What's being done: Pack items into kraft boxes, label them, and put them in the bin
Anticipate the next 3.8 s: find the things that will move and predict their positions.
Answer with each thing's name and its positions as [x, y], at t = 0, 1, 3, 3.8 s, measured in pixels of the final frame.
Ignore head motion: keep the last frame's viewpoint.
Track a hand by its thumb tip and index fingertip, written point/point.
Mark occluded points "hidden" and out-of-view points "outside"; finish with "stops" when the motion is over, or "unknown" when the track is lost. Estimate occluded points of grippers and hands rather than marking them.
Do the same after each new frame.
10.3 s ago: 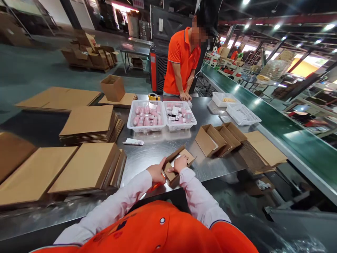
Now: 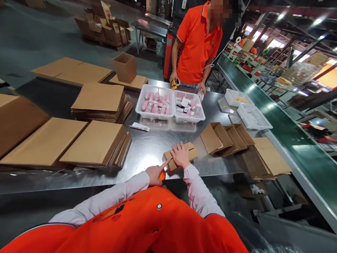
orange tape dispenser: [161, 175] [150, 168] [168, 148] [172, 155]
small kraft box: [180, 157] [180, 156] [173, 163] [180, 157]
left hand: [160, 184]/[167, 163] [154, 181]/[163, 162] [167, 158]/[163, 144] [168, 171]/[168, 153]
right hand: [171, 151]/[171, 146] [169, 153]/[172, 146] [174, 150]/[173, 145] [176, 151]/[179, 151]

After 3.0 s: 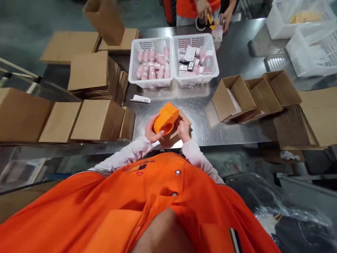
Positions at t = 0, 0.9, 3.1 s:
orange tape dispenser: [166, 119] [173, 126] [178, 125]
small kraft box: [176, 134] [181, 127] [183, 131]
left hand: [164, 130]/[161, 115] [170, 141]/[169, 124] [177, 131]/[181, 117]
right hand: [176, 120]/[175, 115] [178, 121]/[179, 122] [180, 109]/[181, 117]

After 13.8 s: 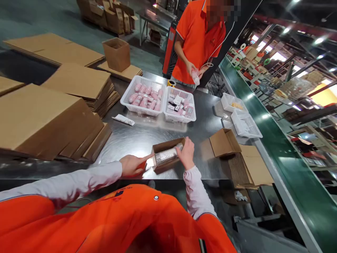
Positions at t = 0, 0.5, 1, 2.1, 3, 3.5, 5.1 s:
orange tape dispenser: [138, 169] [145, 169] stops
left hand: [141, 169]/[150, 155] [148, 170]/[160, 154] [150, 169]/[164, 154] stops
right hand: [175, 148]/[181, 139] [173, 148]/[175, 148] [163, 151]/[176, 148] [166, 150]/[174, 149] [167, 150]/[175, 150] [167, 151]/[174, 150] [167, 154]/[174, 149]

